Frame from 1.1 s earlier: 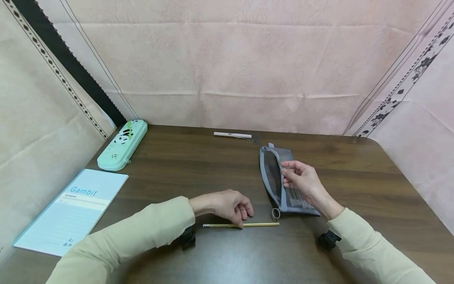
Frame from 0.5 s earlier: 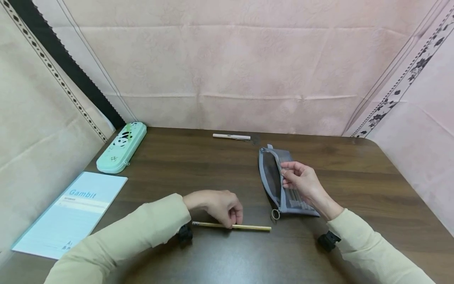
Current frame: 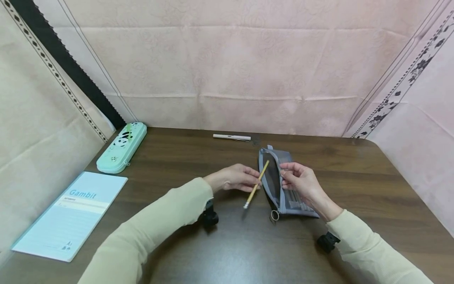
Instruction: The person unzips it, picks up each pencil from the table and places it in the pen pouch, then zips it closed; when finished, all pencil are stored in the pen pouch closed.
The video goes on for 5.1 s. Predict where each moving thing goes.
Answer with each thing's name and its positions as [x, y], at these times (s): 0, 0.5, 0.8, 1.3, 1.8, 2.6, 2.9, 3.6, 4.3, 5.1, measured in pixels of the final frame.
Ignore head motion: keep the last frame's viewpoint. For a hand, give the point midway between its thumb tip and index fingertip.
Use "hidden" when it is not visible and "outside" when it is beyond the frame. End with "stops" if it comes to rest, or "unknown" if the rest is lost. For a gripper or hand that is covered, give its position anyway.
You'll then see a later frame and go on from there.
yellow pencil: [257, 184] [275, 178] [276, 176] [278, 184] hidden hidden hidden hidden hidden hidden
gray mesh zipper pen pouch: [284, 183] [285, 183] [285, 183] [283, 190] [282, 198] [256, 182] [251, 176] [252, 171] [248, 171] [247, 170]
left hand: [259, 181] [274, 173] [274, 174] [246, 157] [248, 176] [220, 173] [216, 171] [227, 162] [285, 203] [267, 193]
right hand: [279, 170] [279, 170] [279, 170] [281, 182] [278, 204] [294, 190] [285, 182] [280, 179] stops

